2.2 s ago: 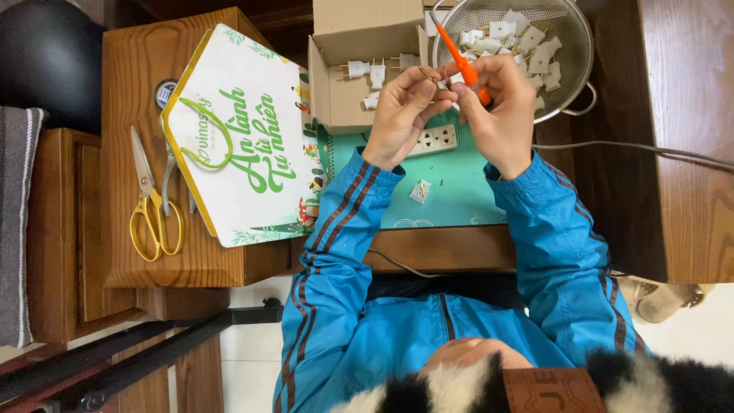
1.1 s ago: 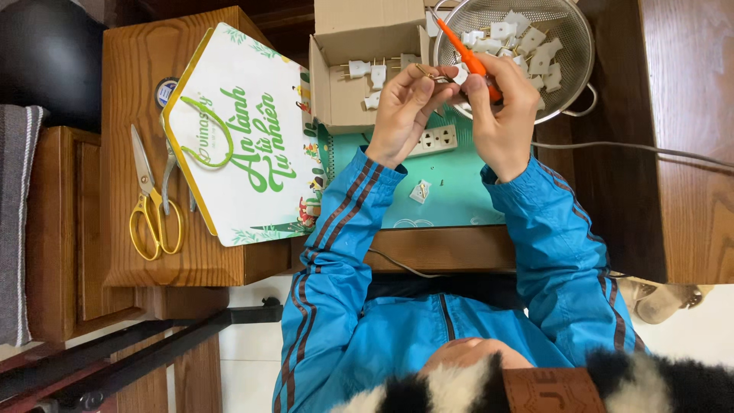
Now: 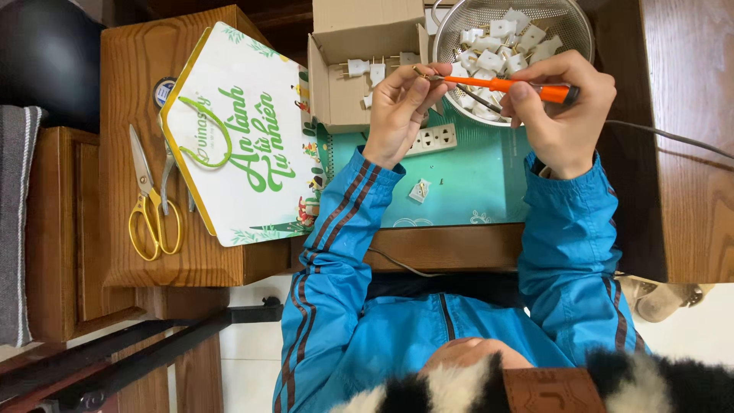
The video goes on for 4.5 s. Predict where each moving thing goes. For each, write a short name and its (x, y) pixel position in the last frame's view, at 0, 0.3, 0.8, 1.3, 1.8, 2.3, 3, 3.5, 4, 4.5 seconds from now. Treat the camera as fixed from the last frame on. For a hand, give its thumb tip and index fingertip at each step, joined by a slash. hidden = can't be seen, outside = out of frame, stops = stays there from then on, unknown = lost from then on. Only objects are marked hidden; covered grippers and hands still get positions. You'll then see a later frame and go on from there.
orange screwdriver: (507, 86) (506, 86) (504, 90) (502, 89) (502, 88) (502, 89) (495, 88) (494, 94) (495, 90) (496, 83)
right hand: (515, 76)/(521, 78) (517, 75)/(522, 79) (506, 87)/(517, 82) (513, 84)/(523, 84) (511, 86)/(520, 83) (507, 83)/(514, 84) (494, 93)/(514, 81) (494, 102)/(508, 90) (492, 99)/(503, 83) (497, 87)/(505, 77)

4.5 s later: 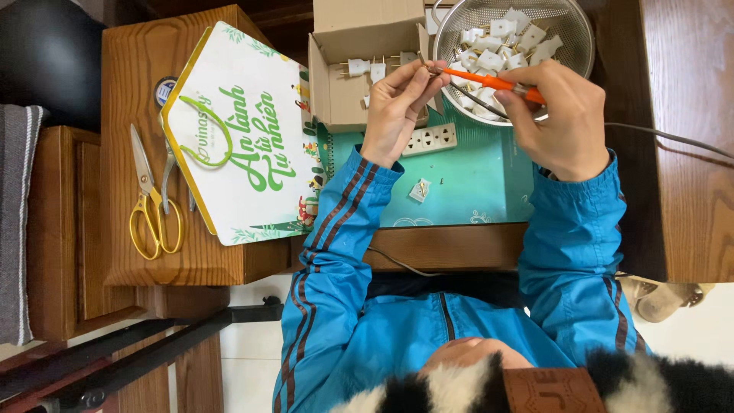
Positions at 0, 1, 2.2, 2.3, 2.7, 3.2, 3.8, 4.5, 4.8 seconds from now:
orange screwdriver: (497, 83) (497, 84) (494, 78) (495, 77) (500, 73) (498, 75) (537, 78) (440, 122) (442, 123)
dark electrical cable: (609, 124) (608, 123) (603, 124) (605, 126) (609, 127) (608, 129) (615, 126) (580, 119) (584, 119)
right hand: (497, 87)/(505, 76) (506, 89)/(508, 78) (506, 76)/(512, 73) (502, 81)/(515, 72) (506, 73)/(520, 63) (503, 75)/(514, 66) (525, 76)/(538, 64) (431, 111)/(423, 102) (429, 112)/(429, 111)

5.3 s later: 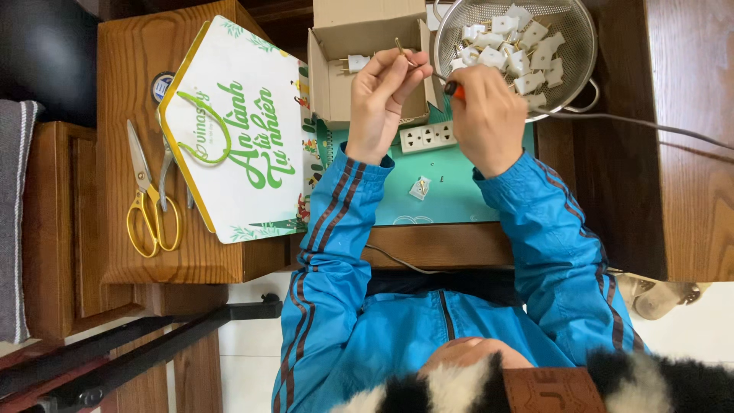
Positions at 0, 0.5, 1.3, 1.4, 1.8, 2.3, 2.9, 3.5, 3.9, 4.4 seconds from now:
orange screwdriver: (458, 91) (455, 109) (454, 107) (457, 106) (459, 104) (463, 105) (464, 104) (466, 104) (480, 104) (468, 106)
dark electrical cable: (573, 116) (568, 129) (568, 129) (568, 129) (568, 126) (568, 130) (568, 131) (567, 130) (572, 122) (566, 111)
brass plug pin: (403, 50) (398, 52) (400, 59) (402, 62) (404, 57) (403, 63) (400, 64) (399, 79) (399, 86) (415, 92)
left hand: (403, 65)/(410, 53) (401, 64)/(407, 51) (401, 65)/(401, 55) (401, 67)/(404, 58) (413, 65)/(416, 59) (411, 73)/(417, 66) (402, 71)/(412, 64) (401, 87)/(413, 76) (404, 91)/(415, 80) (419, 98)/(422, 91)
right hand: (466, 84)/(457, 83) (450, 107)/(442, 95) (448, 105)/(441, 95) (448, 103)/(444, 94) (450, 103)/(444, 93) (441, 99)/(441, 97) (439, 97)/(442, 96) (440, 99)/(445, 99) (444, 92)/(453, 96) (430, 95)/(437, 95)

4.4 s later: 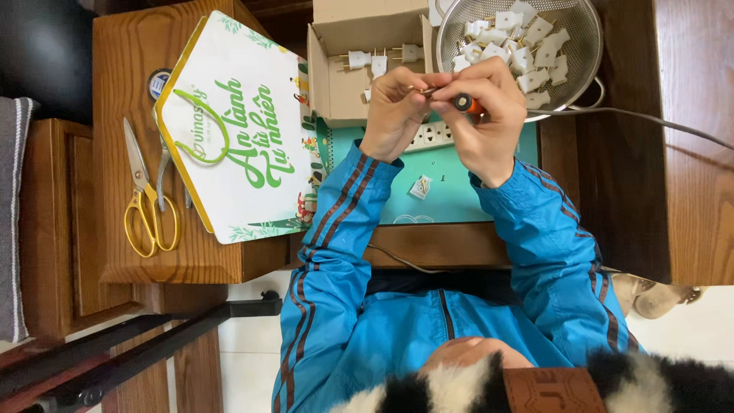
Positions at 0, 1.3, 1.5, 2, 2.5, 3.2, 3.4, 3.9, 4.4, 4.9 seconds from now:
orange screwdriver: (473, 106) (477, 110) (474, 114) (466, 128) (474, 124) (482, 109) (476, 110) (471, 112) (486, 97) (490, 91)
dark electrical cable: (573, 111) (585, 104) (585, 101) (586, 120) (587, 122) (585, 124) (583, 124) (577, 126) (581, 122) (578, 128)
brass plug pin: (417, 89) (431, 89) (435, 89) (441, 85) (439, 82) (445, 75) (442, 72) (439, 67) (444, 72) (450, 77)
left hand: (422, 96)/(425, 89) (430, 97)/(430, 97) (434, 98)/(434, 98) (441, 97)/(444, 95) (437, 91)/(443, 89) (442, 88)/(444, 78) (439, 84)/(443, 76) (435, 79)/(442, 69) (444, 81)/(447, 72) (449, 83)/(453, 75)
right hand: (433, 93)/(441, 94) (441, 90)/(443, 90) (446, 92)/(445, 92) (456, 95)/(454, 87) (451, 90)/(455, 84) (451, 77)/(458, 85) (450, 78)/(455, 74) (448, 75)/(450, 69) (453, 70)/(456, 84) (454, 73)/(458, 87)

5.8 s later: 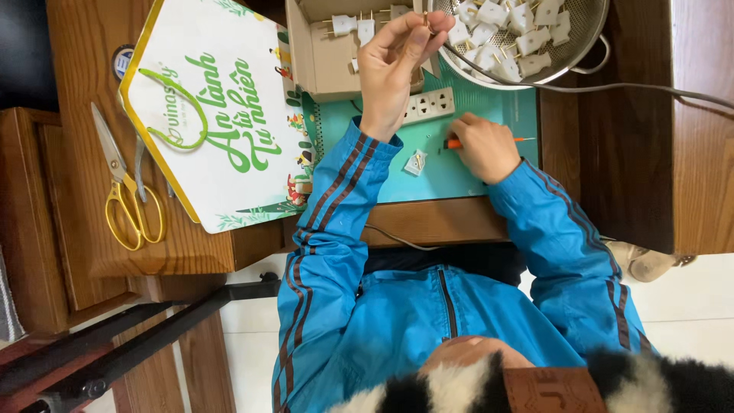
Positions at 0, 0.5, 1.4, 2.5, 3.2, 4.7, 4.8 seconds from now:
orange screwdriver: (482, 142) (484, 134) (472, 138) (485, 76) (485, 69) (479, 81) (478, 81)
dark electrical cable: (579, 89) (582, 89) (578, 95) (580, 68) stops
brass plug pin: (427, 19) (425, 19) (410, 24) (432, 55) (433, 52) (430, 43) (429, 42)
left hand: (423, 33)/(431, 21) (420, 32)/(428, 23) (407, 37)/(417, 27) (430, 62)/(433, 58) (432, 65)/(434, 62) (428, 58)/(433, 58) (426, 56)/(431, 55)
right hand: (462, 140)/(455, 141) (473, 138)/(469, 127) (453, 141)/(452, 136) (435, 56)/(445, 60) (435, 58)/(441, 55) (429, 61)/(438, 49) (432, 56)/(438, 46)

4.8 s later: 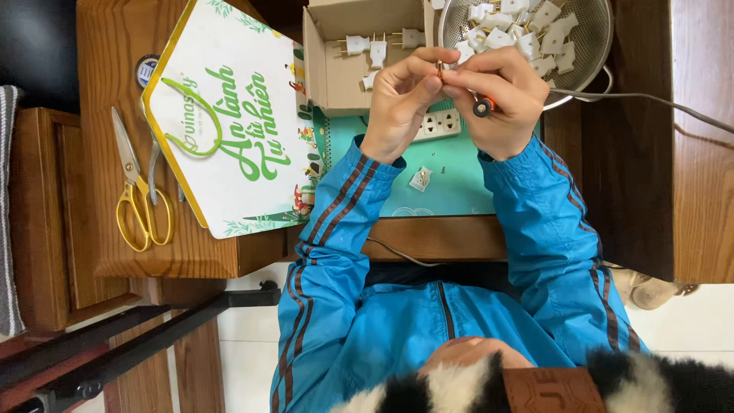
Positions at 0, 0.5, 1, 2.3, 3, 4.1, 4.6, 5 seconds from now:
orange screwdriver: (486, 106) (484, 106) (480, 107) (481, 99) (478, 93) (519, 107) (523, 80) (508, 81)
dark electrical cable: (585, 95) (585, 95) (584, 95) (585, 99) (585, 101) (587, 124) (611, 123) (595, 126)
brass plug pin: (440, 68) (443, 70) (445, 71) (445, 68) (446, 62) (430, 44) stops
left hand: (437, 80)/(441, 80) (439, 82)/(442, 83) (440, 81)/(447, 82) (441, 78)/(446, 77) (442, 72)/(448, 67) (424, 56)/(440, 44) (419, 56)/(434, 50) (420, 59)/(435, 49)
right hand: (442, 80)/(449, 72) (450, 79)/(452, 74) (451, 75)/(454, 72) (452, 71)/(460, 68) (460, 66)/(455, 63) (504, 113)/(497, 60) (541, 61)/(535, 70) (511, 62)/(514, 72)

